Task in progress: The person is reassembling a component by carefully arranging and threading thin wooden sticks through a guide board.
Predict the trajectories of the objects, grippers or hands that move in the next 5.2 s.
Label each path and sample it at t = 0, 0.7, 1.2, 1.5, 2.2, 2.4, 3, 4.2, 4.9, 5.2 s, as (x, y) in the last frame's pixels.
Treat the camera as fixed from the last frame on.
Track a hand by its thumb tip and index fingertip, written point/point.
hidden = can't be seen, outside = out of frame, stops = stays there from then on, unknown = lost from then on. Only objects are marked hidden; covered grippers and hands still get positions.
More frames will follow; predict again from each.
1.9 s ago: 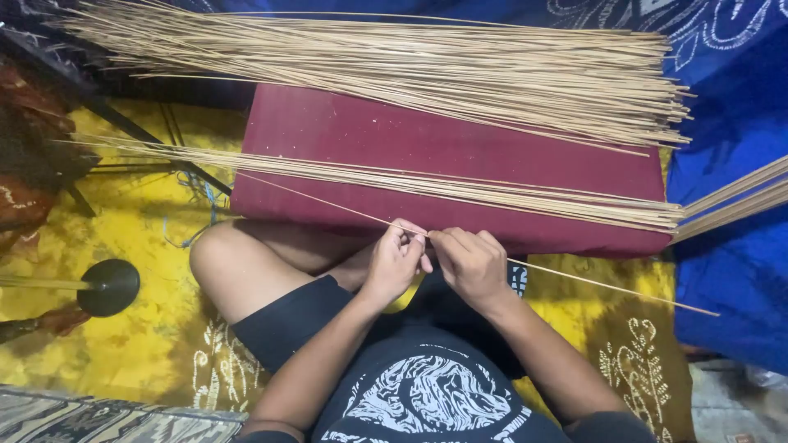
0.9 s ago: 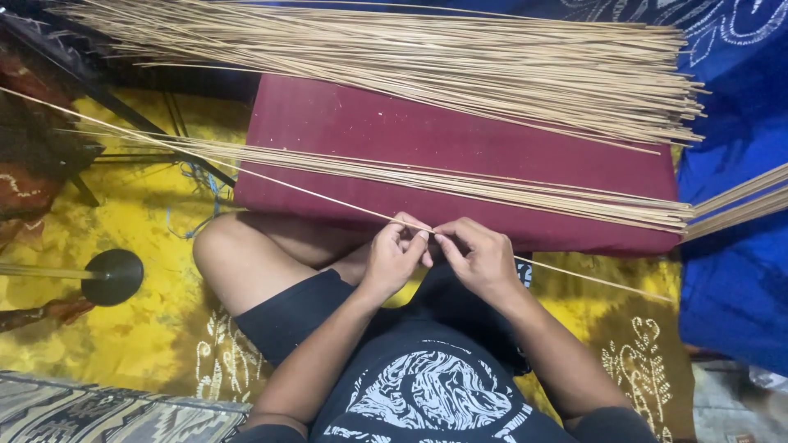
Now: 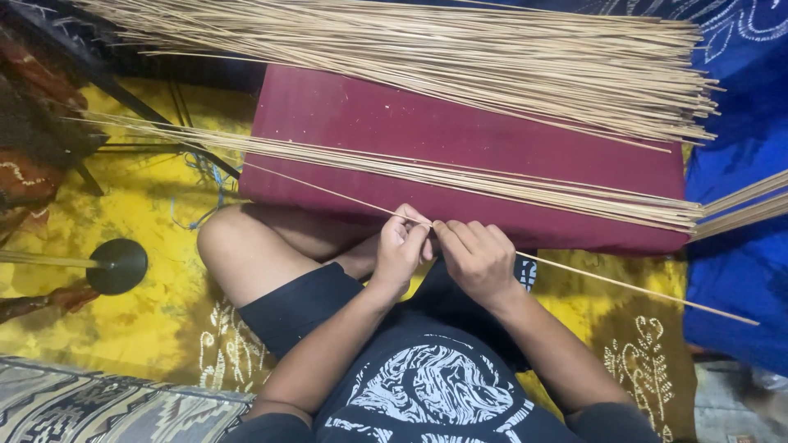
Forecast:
thin wooden stick: (376, 208) (363, 209) (342, 201) (342, 202) (346, 203) (349, 207) (358, 218) (371, 173) hidden hidden
left hand: (429, 224)/(434, 225) (417, 218)/(421, 222) (420, 223)/(423, 228) (409, 217)/(414, 220) (399, 210)/(405, 215) (386, 211)/(409, 221) (368, 210)/(388, 215) (275, 157)/(291, 172) (386, 190)/(394, 157) (398, 192)/(408, 161)
right hand: (444, 227)/(435, 227) (436, 230)/(438, 226) (448, 226)/(440, 230) (450, 231)/(441, 215) (449, 233)/(446, 224) (459, 232)/(452, 232) (489, 232)/(483, 233) (612, 215)/(599, 209) (717, 210)/(702, 193) (716, 213)/(702, 192)

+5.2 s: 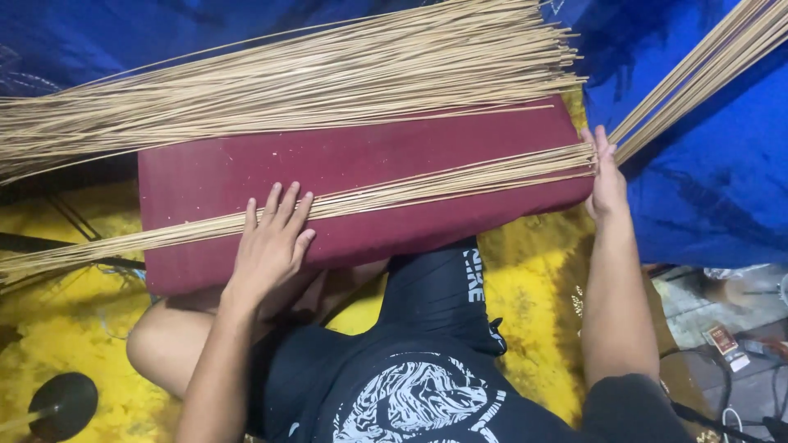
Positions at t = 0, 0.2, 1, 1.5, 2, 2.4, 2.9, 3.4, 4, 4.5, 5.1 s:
thin wooden stick: hidden hidden hidden hidden hidden hidden hidden (372, 48) (471, 78) (465, 161) (309, 218)
left hand: (312, 230)/(311, 196) (319, 233)/(319, 197) (308, 136)/(299, 99) (262, 82)/(271, 88) (298, 98)/(290, 94) (303, 104)/(299, 101) (304, 113)/(302, 105) (271, 91)/(264, 74) (320, 138)/(322, 114) (328, 161)/(333, 137) (142, 252)/(121, 253)
right hand: (611, 144)/(596, 126) (609, 145)/(590, 126) (427, 106)/(419, 67) (438, 65)/(430, 51) (418, 97)/(419, 71) (412, 86)/(409, 77) (401, 84)/(401, 84) (411, 36)/(416, 37) (555, 69)/(555, 76) (605, 185)/(599, 187) (495, 200)/(491, 201)

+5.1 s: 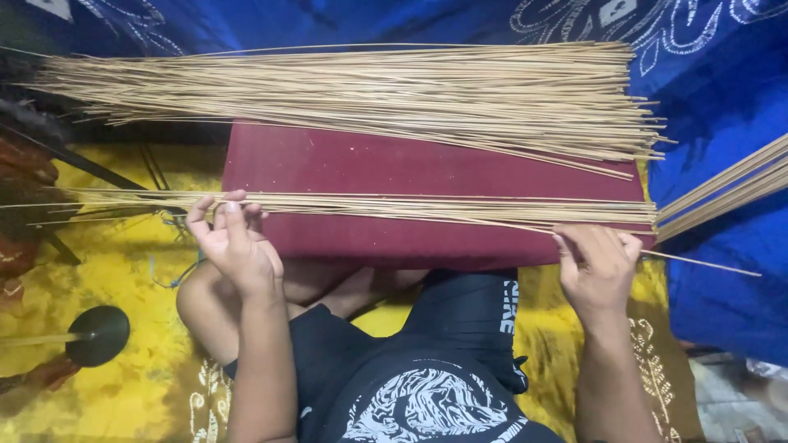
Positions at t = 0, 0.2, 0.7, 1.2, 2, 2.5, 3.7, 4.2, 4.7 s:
thin wooden stick: (382, 209) (340, 216) (331, 221) (332, 221) (328, 225) (322, 228) (302, 223) (306, 189) (329, 154)
left hand: (230, 205)/(212, 201) (227, 208)/(212, 201) (246, 213)/(265, 209) (267, 218)/(278, 208) (321, 221)/(331, 212) (328, 222)/(339, 215) (387, 242)/(379, 196) (367, 222)/(381, 217) (166, 255)/(73, 233)
right hand: (558, 232)/(555, 232) (488, 233)/(481, 233) (518, 207)/(499, 206) (548, 216)/(528, 215) (456, 223)/(451, 216) (448, 205)/(444, 208) (432, 235)/(422, 231) (465, 224)/(451, 221) (514, 208)/(500, 201)

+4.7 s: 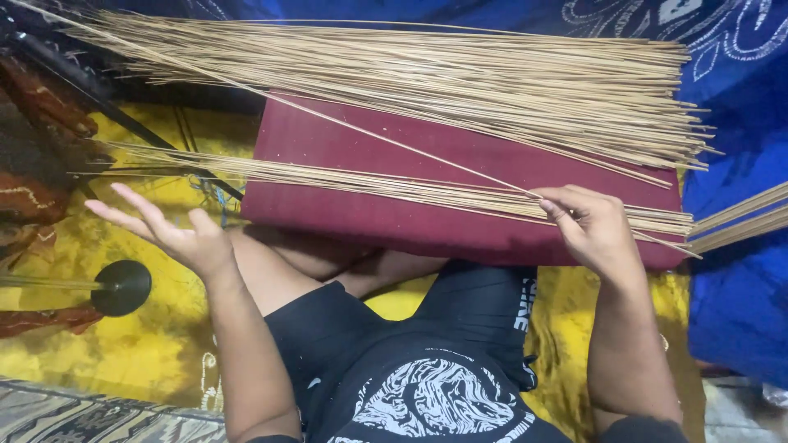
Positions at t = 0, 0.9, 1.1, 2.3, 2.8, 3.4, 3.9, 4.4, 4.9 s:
thin wooden stick: (363, 132) (375, 237) (387, 230) (372, 225) (328, 209) (332, 200) (341, 194) (341, 195) (351, 191)
left hand: (195, 216)/(112, 185) (377, 228)/(400, 236) (316, 211)/(334, 211) (304, 206)/(316, 197) (295, 202)/(308, 196) (236, 188)/(242, 176) (236, 184)/(249, 175) (239, 180)/(247, 167) (382, 194)/(397, 190)
right hand: (546, 204)/(532, 195) (455, 255)/(437, 245) (491, 247)/(466, 238) (503, 266)/(478, 251) (504, 238)/(484, 228) (575, 235)/(562, 229) (640, 236)/(637, 234) (621, 237)/(619, 236) (584, 236)/(579, 232)

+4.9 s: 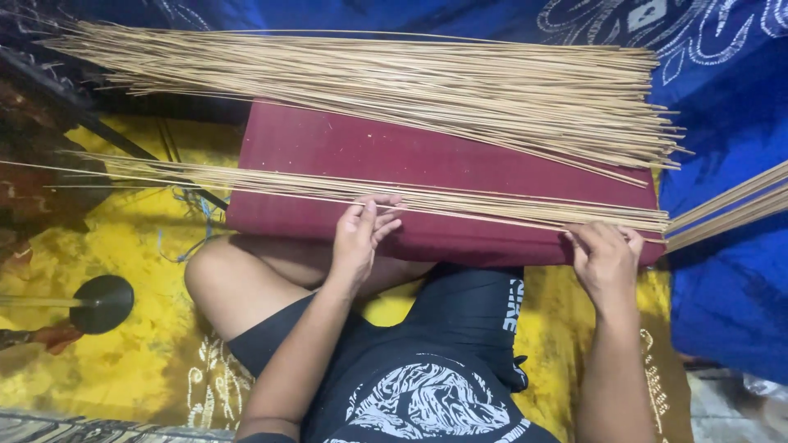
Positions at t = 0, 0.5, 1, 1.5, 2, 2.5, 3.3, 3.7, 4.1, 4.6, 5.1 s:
thin wooden stick: hidden hidden hidden hidden hidden hidden hidden hidden (580, 76) (460, 207) (418, 216)
left hand: (370, 201)/(385, 197) (345, 199)/(351, 229) (387, 139)/(385, 113) (381, 85)/(385, 70) (398, 116)/(392, 112) (402, 80)/(391, 78) (402, 91)/(400, 90) (403, 97)/(399, 89) (363, 84)/(359, 90) (435, 183)/(421, 178) (359, 192)/(368, 184)
right hand: (569, 237)/(563, 233) (620, 226)/(616, 207) (509, 150)/(513, 110) (597, 102)/(599, 78) (590, 147)/(594, 144) (594, 101)/(605, 100) (545, 108)/(545, 104) (580, 90)/(574, 86) (729, 86)/(709, 66) (537, 280)/(525, 262) (557, 308)/(540, 300)

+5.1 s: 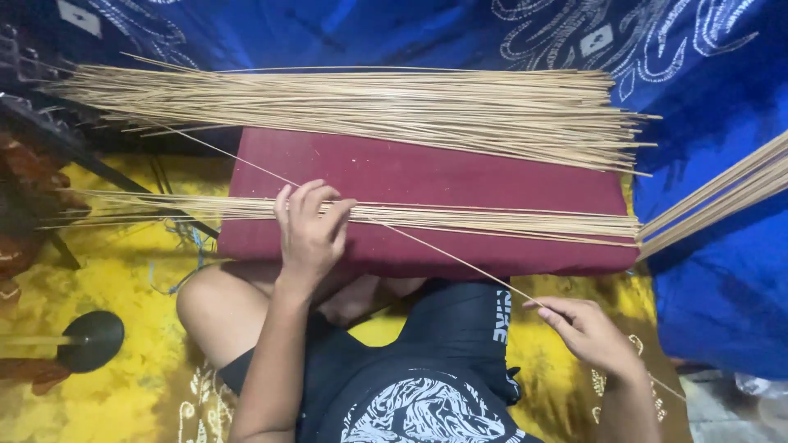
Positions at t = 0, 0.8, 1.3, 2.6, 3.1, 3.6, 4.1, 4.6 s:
thin wooden stick: (400, 231) (337, 274) (307, 245) (318, 240) (317, 248) (347, 257) (362, 257) (381, 260)
left hand: (343, 212)/(351, 203) (370, 279)/(388, 284) (241, 242)/(263, 238) (324, 241)/(329, 231) (368, 253)/(367, 250) (399, 269)/(415, 269) (390, 256)/(405, 256) (355, 247)/(374, 254)
right hand: (540, 312)/(524, 307) (466, 299)/(445, 296) (504, 250)/(486, 247) (520, 241)/(513, 241) (491, 280)/(485, 270) (491, 295)/(469, 292) (501, 281)/(483, 267) (511, 264)/(497, 259)

